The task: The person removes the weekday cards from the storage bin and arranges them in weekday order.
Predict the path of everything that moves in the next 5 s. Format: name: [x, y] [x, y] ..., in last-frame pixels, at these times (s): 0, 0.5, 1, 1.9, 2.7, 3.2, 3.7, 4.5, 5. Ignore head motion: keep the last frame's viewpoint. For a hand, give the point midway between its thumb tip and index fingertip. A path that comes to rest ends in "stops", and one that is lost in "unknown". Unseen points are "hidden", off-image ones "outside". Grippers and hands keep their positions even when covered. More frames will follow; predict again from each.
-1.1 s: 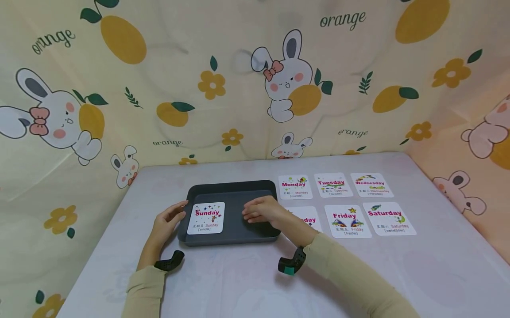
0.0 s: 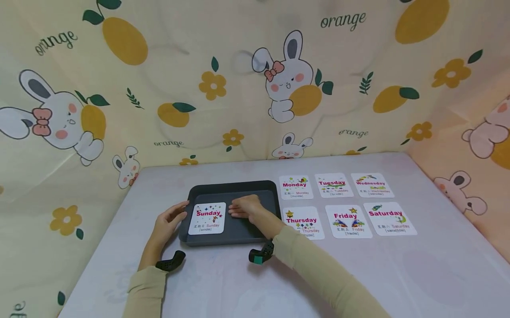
white Sunday card: [207, 218] [207, 218] [207, 218] [204, 220] [205, 220] [210, 213] [223, 211] [246, 210] [259, 215]
right hand: [237, 202] [235, 200] [232, 201] [225, 206] [225, 206] [232, 200] [245, 198] [270, 196] [283, 200]

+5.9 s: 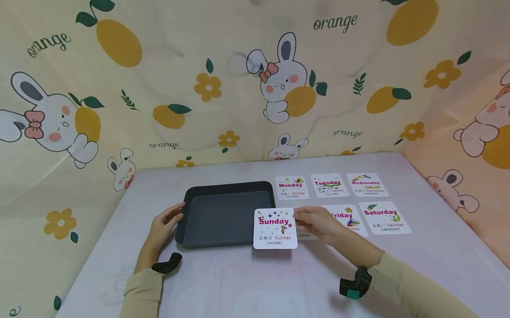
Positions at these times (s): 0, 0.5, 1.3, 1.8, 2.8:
white Sunday card: [275, 228] [289, 238] [303, 257] [307, 264] [309, 266]
right hand: [298, 213] [309, 223] [321, 242] [323, 249] [328, 252]

